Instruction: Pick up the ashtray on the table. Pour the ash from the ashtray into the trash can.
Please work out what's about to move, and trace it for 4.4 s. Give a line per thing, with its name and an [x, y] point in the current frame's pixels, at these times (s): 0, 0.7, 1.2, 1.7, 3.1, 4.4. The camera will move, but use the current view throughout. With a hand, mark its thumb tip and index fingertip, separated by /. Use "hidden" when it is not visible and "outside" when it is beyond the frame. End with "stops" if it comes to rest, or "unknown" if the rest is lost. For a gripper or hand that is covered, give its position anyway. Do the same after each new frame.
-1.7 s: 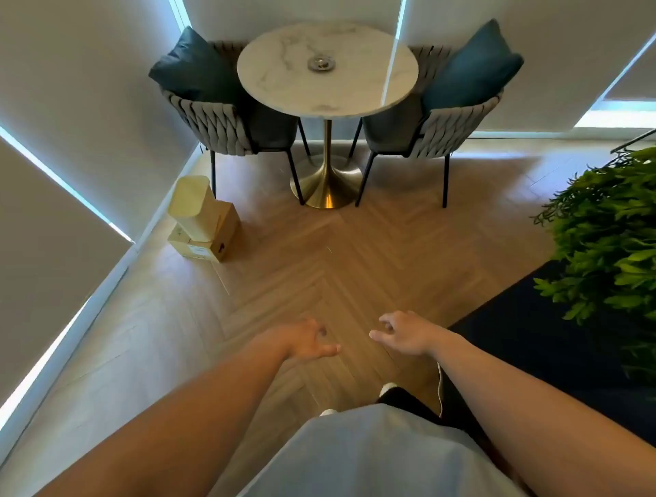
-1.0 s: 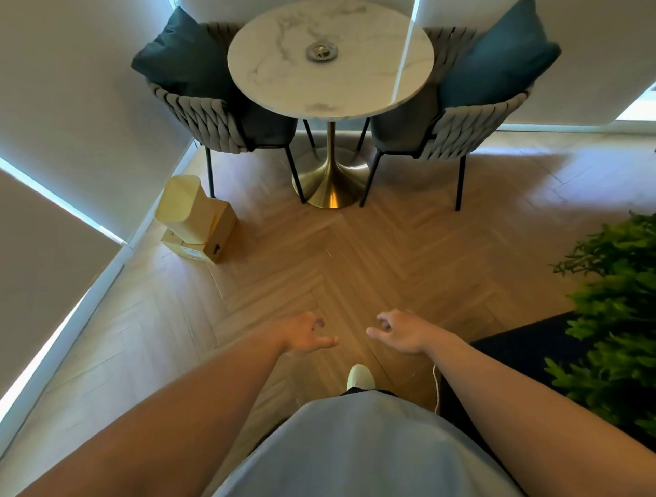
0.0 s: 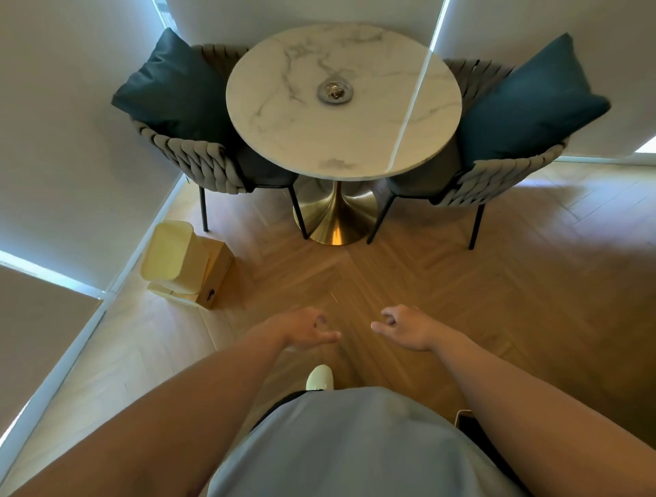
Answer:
left hand: [341, 333]/[324, 320] [334, 255]/[321, 252] [352, 208]/[338, 211] [335, 163]/[324, 169] [334, 107]/[324, 112] [323, 100]/[326, 80]
right hand: [371, 322]/[383, 309] [366, 248]/[373, 243] [379, 205]/[383, 202] [360, 162]/[369, 168] [357, 108]/[365, 111] [341, 102]/[352, 82]

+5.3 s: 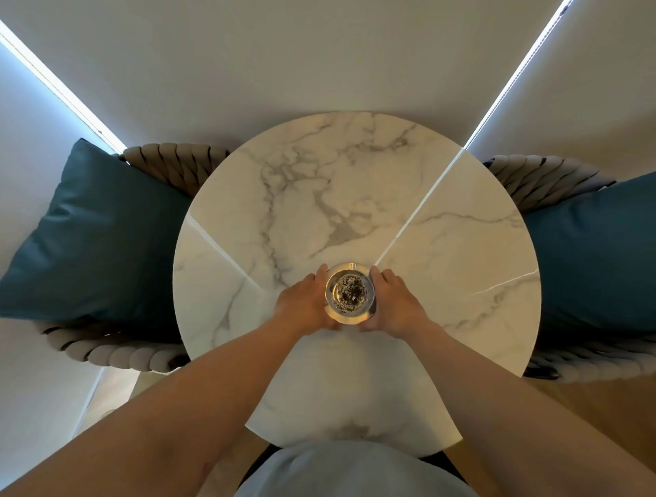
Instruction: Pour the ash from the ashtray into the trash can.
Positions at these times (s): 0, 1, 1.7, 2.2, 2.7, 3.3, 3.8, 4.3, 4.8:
round metal ashtray: [350, 293] [340, 359] [338, 452] outside outside outside outside outside [99, 474]
left hand: [343, 328]/[325, 266] [331, 407]/[328, 336] outside/[312, 425] outside outside outside outside outside [119, 481]/[73, 491]
right hand: [352, 331]/[370, 271] [341, 405]/[365, 337] outside/[353, 415] outside/[246, 468] outside outside outside [103, 491]/[57, 470] [100, 473]/[93, 459]

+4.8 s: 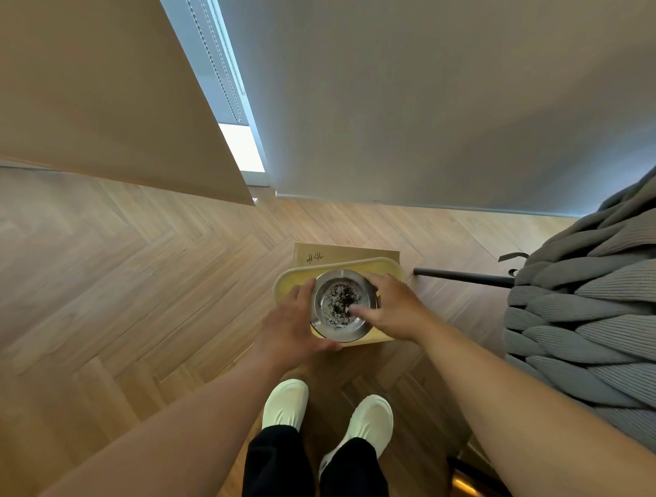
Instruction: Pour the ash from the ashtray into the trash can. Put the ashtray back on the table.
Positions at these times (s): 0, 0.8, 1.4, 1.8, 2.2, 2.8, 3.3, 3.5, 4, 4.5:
round metal ashtray: [343, 305] [347, 303] [349, 288] [346, 294] [346, 294] [350, 286] [347, 289] [344, 291] [340, 293] [338, 291]
left hand: [345, 346]/[318, 275] [319, 347]/[307, 261] [307, 353]/[289, 259] [306, 355]/[290, 259] [307, 355]/[290, 259] [312, 331]/[300, 261] [322, 325]/[309, 259] [324, 328]/[310, 260] [330, 325]/[317, 265] [329, 324]/[315, 264]
right hand: [347, 309]/[354, 284] [378, 294]/[377, 293] [375, 299]/[374, 301] [380, 312]/[375, 310] [377, 310]/[375, 309] [376, 295]/[372, 293] [379, 294]/[376, 290] [377, 292]/[372, 289] [372, 291]/[369, 280] [357, 319]/[351, 259]

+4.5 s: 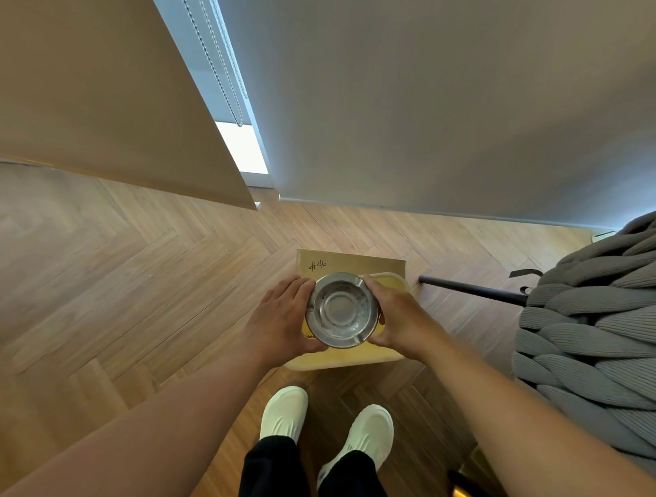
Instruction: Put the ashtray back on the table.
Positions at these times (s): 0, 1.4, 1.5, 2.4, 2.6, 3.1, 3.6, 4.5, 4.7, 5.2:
round metal ashtray: [342, 309] [349, 317] [351, 317] outside outside hidden hidden hidden hidden hidden
left hand: [332, 345]/[319, 280] [339, 353]/[330, 284] [340, 357]/[331, 285] outside/[263, 467] unknown
right hand: [361, 339]/[356, 275] [369, 349]/[366, 292] [371, 352]/[368, 293] outside unknown

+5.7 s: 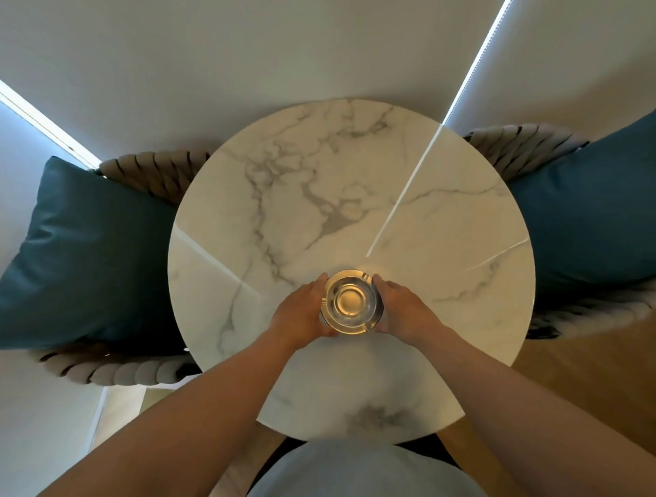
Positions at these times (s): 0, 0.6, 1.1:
round metal ashtray: [351, 301] [353, 241] [353, 236]
left hand: [342, 335]/[326, 274] [345, 267]/[333, 225] [343, 263]/[331, 220]
right hand: [368, 330]/[372, 276] [371, 265]/[373, 226] [371, 262]/[372, 219]

